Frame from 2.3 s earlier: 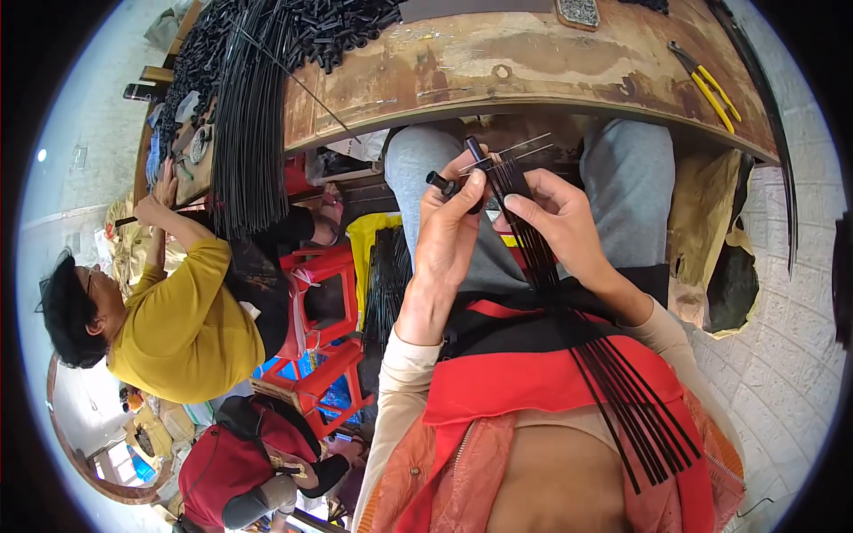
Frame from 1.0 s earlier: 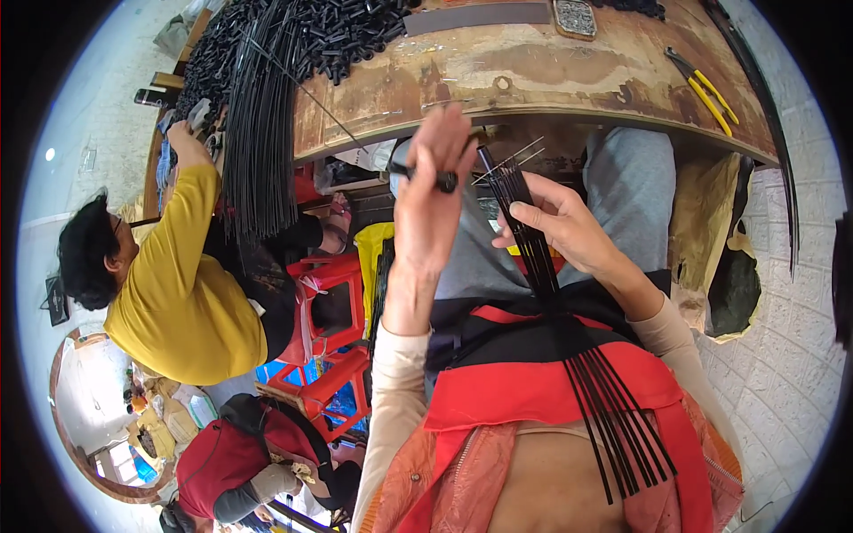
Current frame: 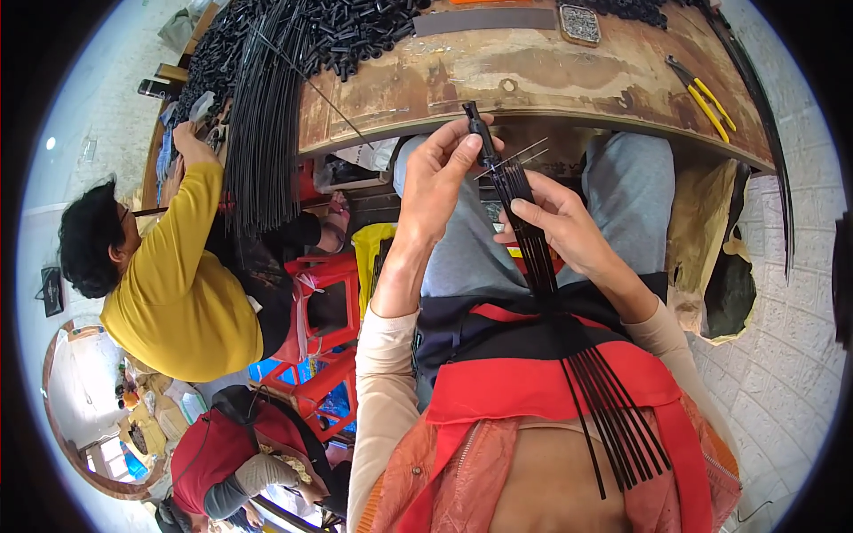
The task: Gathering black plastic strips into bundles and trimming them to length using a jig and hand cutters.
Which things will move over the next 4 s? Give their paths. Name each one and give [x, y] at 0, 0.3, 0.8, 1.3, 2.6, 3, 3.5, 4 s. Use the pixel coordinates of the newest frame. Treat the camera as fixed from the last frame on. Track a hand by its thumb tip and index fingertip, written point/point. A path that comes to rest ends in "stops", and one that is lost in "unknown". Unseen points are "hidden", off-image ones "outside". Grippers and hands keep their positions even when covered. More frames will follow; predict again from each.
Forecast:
bundle of thin black ribs threaded with wire: [546, 293] [549, 295] [549, 295] [547, 295] [499, 216] [479, 192] [463, 178] [459, 184]
black plastic tubular hub: [478, 133] [483, 137] [482, 140] [480, 144] [457, 127] [436, 116] [429, 111] [420, 121]
left hand: [477, 137]/[485, 124] [479, 139]/[494, 125] [482, 169]/[476, 141] [478, 181]/[469, 176] [473, 178]/[466, 147] [452, 162]/[446, 132] [449, 154]/[448, 124] [438, 154]/[434, 127]
right hand: [515, 203]/[498, 183] [520, 201]/[500, 181] [518, 200]/[498, 179] [517, 208]/[495, 189] [501, 190]/[484, 163] [487, 177]/[483, 158] [480, 166]/[472, 168] [477, 172]/[470, 173]

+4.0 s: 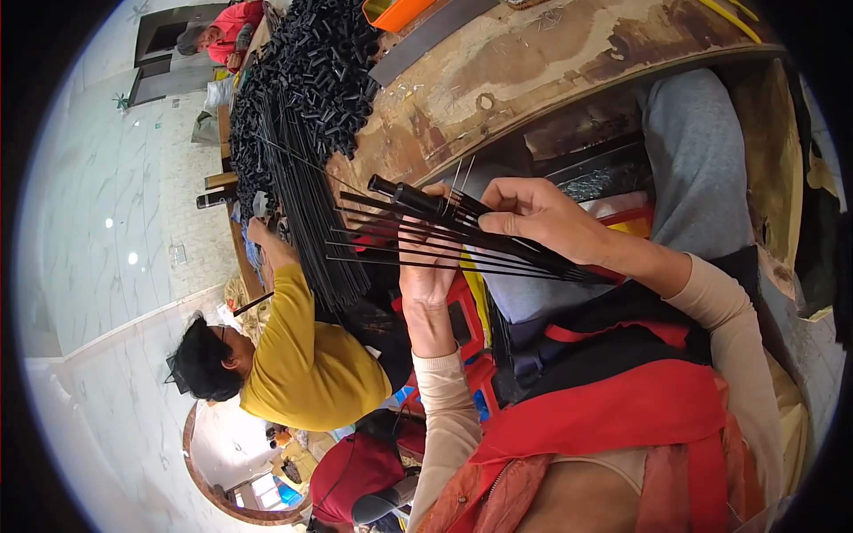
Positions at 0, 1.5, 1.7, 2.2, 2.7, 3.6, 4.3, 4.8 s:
bundle of thin black ribs threaded with wire: [473, 240] [481, 234] [477, 263] [497, 258] [481, 265] [492, 243] [487, 242] [484, 246]
black plastic tubular hub: [409, 197] [422, 166] [402, 187] [448, 176] [449, 198] [435, 166] [426, 177] [422, 179]
left hand: [438, 222]/[432, 185] [442, 222]/[460, 190] [465, 227]/[445, 212] [493, 220]/[487, 205] [502, 230]/[491, 207] [471, 208]/[473, 193] [475, 204]/[475, 201] [471, 207]/[472, 193]
right hand: [483, 225]/[481, 224] [490, 225]/[488, 221] [481, 237]/[478, 233] [500, 142]/[479, 127] [449, 208]/[393, 188] [506, 223]/[508, 209] [502, 224]/[501, 217] [499, 214]/[494, 208]

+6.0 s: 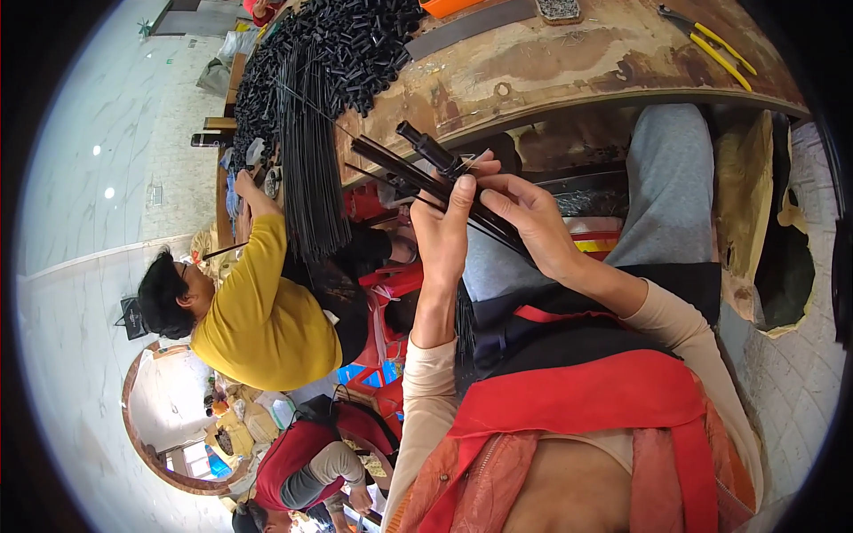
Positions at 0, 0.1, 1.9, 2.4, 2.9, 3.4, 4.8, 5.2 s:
bundle of thin black ribs threaded with wire: [450, 199] [449, 203] [443, 201] [469, 211] [469, 218] [459, 222] [464, 222] [456, 215]
black plastic tubular hub: [431, 149] [432, 157] [431, 169] [460, 167] [461, 173] [450, 179] [469, 186] [462, 174]
yellow-handled end cutters: [709, 44] [709, 44] [717, 42] [554, 209] [513, 222] [481, 223] [550, 251] [535, 248]
left hand: [469, 175]/[479, 169] [475, 182]/[480, 175] [491, 193]/[496, 180] [498, 202]/[517, 168] [494, 211]/[516, 180] [486, 212]/[506, 178] [508, 229]/[528, 186] [480, 224]/[519, 174]
right hand: [489, 195]/[472, 183] [488, 195]/[467, 183] [736, 45]/[733, 34] [583, 211]/[556, 181] [575, 222]/[517, 179] [574, 191]/[511, 163] [583, 278]/[584, 245] [568, 203]/[576, 262]

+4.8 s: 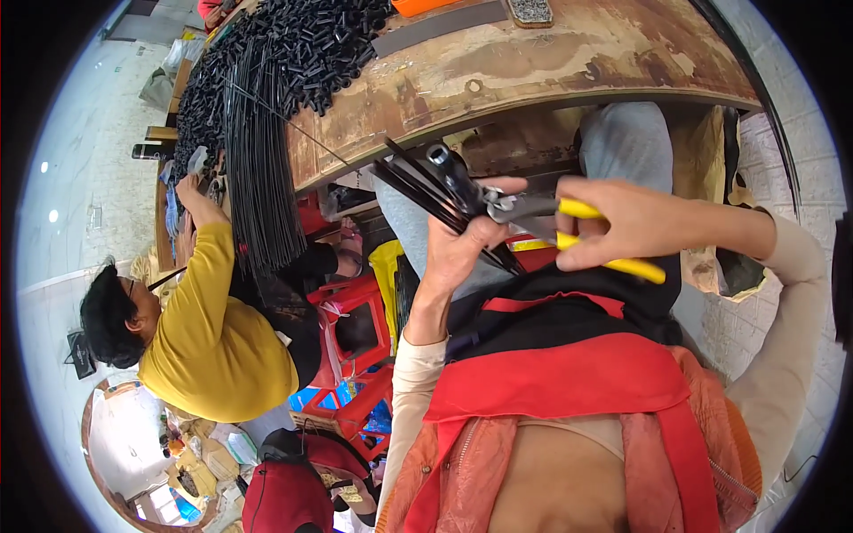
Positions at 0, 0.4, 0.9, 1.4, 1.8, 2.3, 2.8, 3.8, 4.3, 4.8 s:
bundle of thin black ribs threaded with wire: [449, 213] [442, 206] [439, 216] [456, 215] [443, 213] [454, 210] [459, 206] [449, 191] [446, 190] [441, 187]
black plastic tubular hub: [454, 176] [448, 163] [442, 174] [465, 169] [441, 166] [450, 161] [464, 162] [455, 158] [449, 153] [442, 152]
yellow-handled end cutters: [566, 227] [556, 220] [540, 233] [568, 212] [547, 193] [536, 163] [542, 173] [537, 171] stops
left hand: [502, 216]/[510, 176] [477, 210]/[501, 165] [471, 216]/[505, 181] [495, 207]/[505, 205] [480, 196]/[478, 173] [487, 189]/[491, 206] [499, 196]/[499, 207] [489, 185]/[490, 155] [491, 184]/[497, 157] [466, 176]/[495, 149]
right hand: [577, 260]/[571, 230] [559, 189]/[562, 247] [565, 208]/[557, 265] [580, 216]/[585, 202] [549, 219]/[548, 211] [567, 159]/[526, 126] [592, 169]/[538, 139] [572, 195]/[549, 144] [577, 201]/[559, 158] [560, 195]/[555, 165]

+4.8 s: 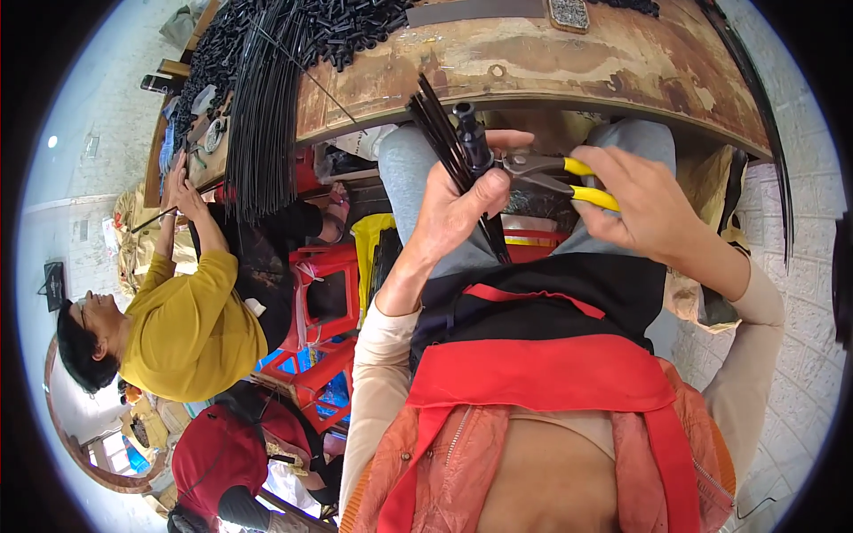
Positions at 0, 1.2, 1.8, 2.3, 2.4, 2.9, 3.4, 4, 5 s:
bundle of thin black ribs threaded with wire: [464, 173] [459, 190] [457, 144] [454, 143] [454, 145] [444, 174] [440, 164] [470, 170] [464, 170]
black plastic tubular hub: [473, 137] [491, 185] [475, 129] [468, 118] [471, 118] [451, 139] [450, 125] [487, 135] [484, 133]
yellow-handled end cutters: [560, 176] [576, 243] [585, 83] [563, 15] [568, 2] [589, 25] [578, 98] [560, 166] [549, 156]
left hand: [498, 169]/[525, 146] [469, 195]/[513, 210] [465, 140]/[517, 123] [464, 131]/[510, 123] [467, 132]/[510, 125] [449, 153]/[496, 143] [452, 143]/[495, 133] [480, 159]/[524, 134] [481, 159]/[517, 132]
right hand: [581, 209]/[582, 177] [565, 236]/[588, 287] [598, 96]/[598, 81] [583, 18]/[576, 12] [578, 11]/[575, 7] [560, 15]/[559, 22] [527, 139]/[528, 129] [530, 169]/[534, 151] [522, 167]/[525, 143]

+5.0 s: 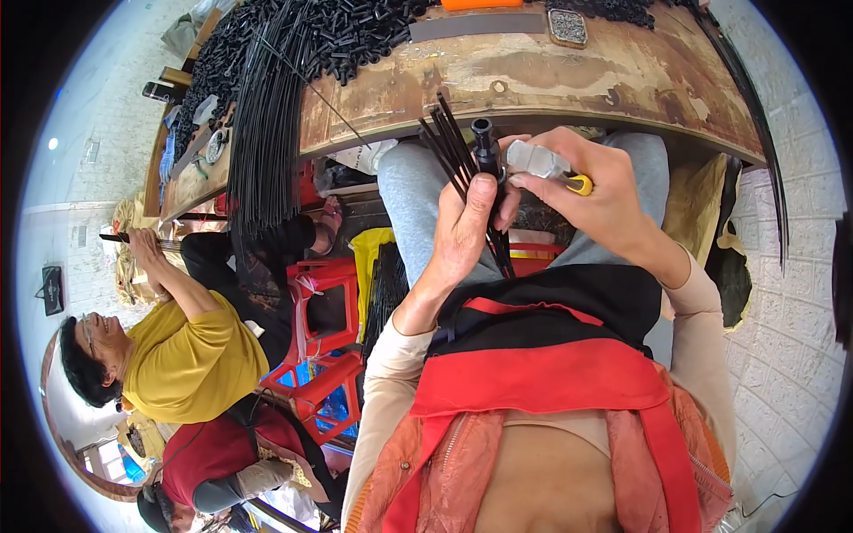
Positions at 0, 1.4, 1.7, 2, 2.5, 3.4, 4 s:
bundle of thin black ribs threaded with wire: [465, 184] [457, 176] [462, 183] [457, 191] [462, 165] [616, 163] [606, 209]
black plastic tubular hub: [485, 147] [477, 147] [484, 152] [482, 167] [476, 126] hidden hidden
yellow-handled end cutters: [549, 169] [564, 206] [573, 213] [572, 217] [560, 165] [620, 78] [620, 78]
left hand: [482, 171]/[517, 146] [458, 171]/[513, 182] [467, 178]/[516, 184] [463, 192]/[510, 194] [458, 146]/[503, 155] [450, 172]/[485, 164] [550, 202]/[560, 243]
right hand: [523, 180]/[526, 156] [563, 223]/[556, 214] [568, 220]/[571, 225] [566, 224]/[579, 236] [562, 182]/[563, 156] [715, 154]/[728, 141] [653, 240]/[673, 202]

